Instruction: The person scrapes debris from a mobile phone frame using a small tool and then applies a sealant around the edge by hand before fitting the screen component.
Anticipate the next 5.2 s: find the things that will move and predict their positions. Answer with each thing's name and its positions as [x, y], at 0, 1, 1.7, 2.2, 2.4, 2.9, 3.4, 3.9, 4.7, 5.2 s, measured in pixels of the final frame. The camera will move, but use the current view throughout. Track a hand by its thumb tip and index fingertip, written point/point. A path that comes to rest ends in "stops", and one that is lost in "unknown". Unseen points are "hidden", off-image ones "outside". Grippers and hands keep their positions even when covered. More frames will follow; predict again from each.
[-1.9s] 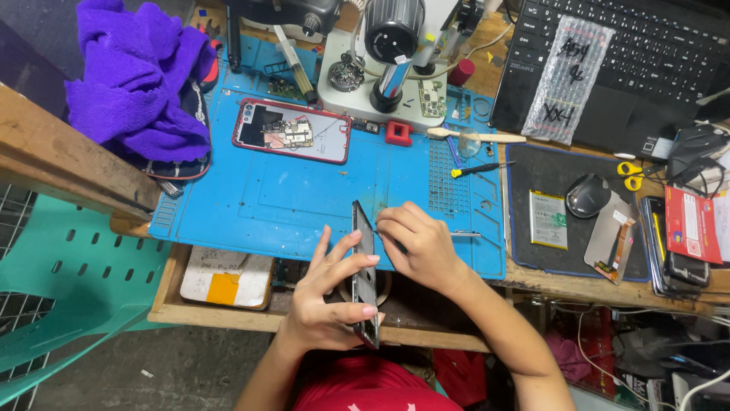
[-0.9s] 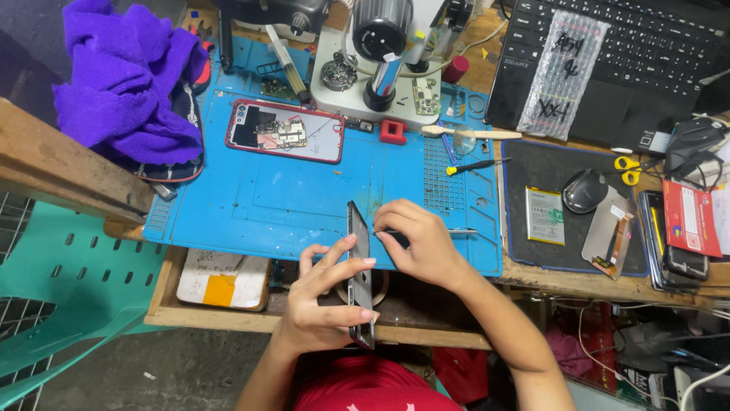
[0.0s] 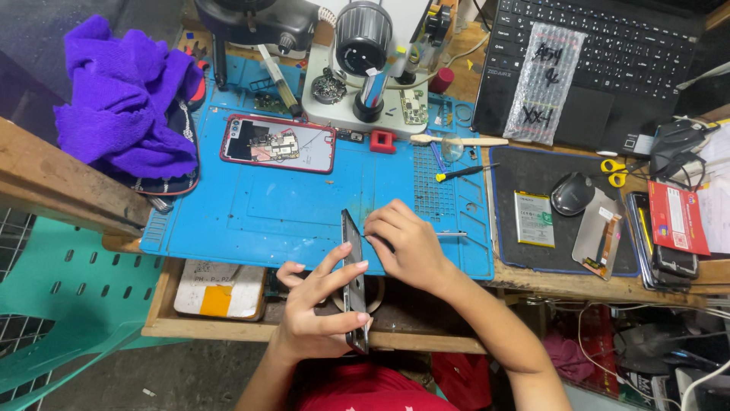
black phone frame: [355, 281] [352, 281] [351, 279] [347, 243] [359, 232] stops
silver craft knife: [416, 235] [412, 247] [417, 259] [430, 240] [421, 241] [422, 232] [425, 217] [422, 231] [419, 231] [427, 258]
left hand: [369, 320]/[364, 322] [367, 323]/[361, 323] [367, 317]/[361, 318] [359, 280]/[357, 265] [381, 279]/[377, 250] [389, 292]/[363, 226] [384, 292]/[360, 215] [380, 294]/[364, 218] stops
right hand: [372, 239]/[369, 232] [368, 254]/[365, 246] [372, 266]/[369, 257] [396, 240]/[395, 231] [382, 236]/[380, 228] [381, 236]/[374, 227] [378, 217]/[377, 209] [375, 235]/[370, 226] [377, 238]/[374, 232] [389, 270]/[385, 264]

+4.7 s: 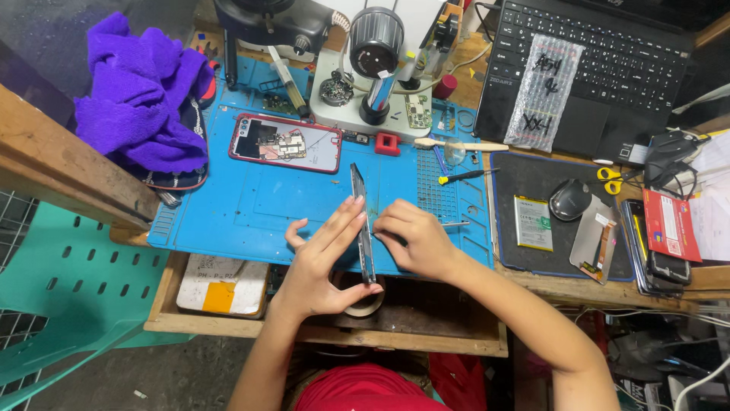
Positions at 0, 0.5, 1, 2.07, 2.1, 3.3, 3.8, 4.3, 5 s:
black phone frame: [363, 225] [362, 224] [364, 224] [373, 211] [374, 210] [315, 234] [327, 243] [321, 233] [319, 231]
silver craft knife: [420, 228] [427, 255] [428, 260] [428, 195] [427, 196] [440, 207] [418, 220] [404, 225] [340, 153]
left hand: [378, 289]/[363, 216] [378, 289]/[363, 215] [378, 288]/[363, 214] [362, 275]/[350, 200] [361, 271]/[344, 192] [335, 286]/[306, 188] [345, 294]/[340, 210] [350, 285]/[335, 212] [349, 273]/[332, 206]
right hand: [378, 235]/[375, 229] [389, 267]/[386, 261] [389, 274]/[379, 263] [385, 193]/[390, 192] [386, 193]/[392, 191] [397, 200]/[399, 196] [375, 228]/[374, 222] [358, 241]/[357, 236] [334, 181]/[336, 175]

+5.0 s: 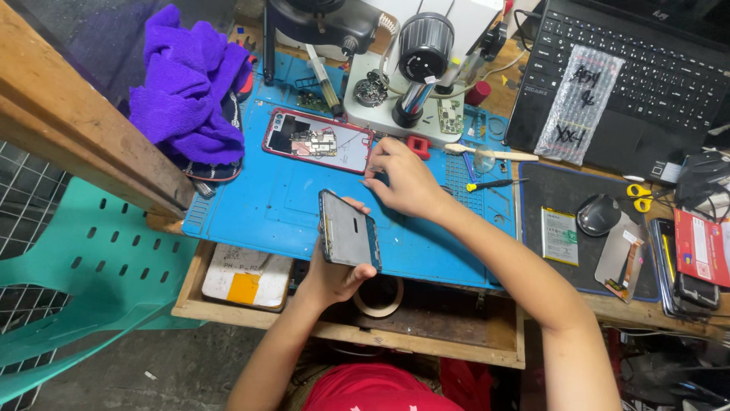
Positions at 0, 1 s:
silver craft knife: [371, 154] [647, 373]
right hand: [363, 182]/[365, 176] [639, 364]/[649, 360]

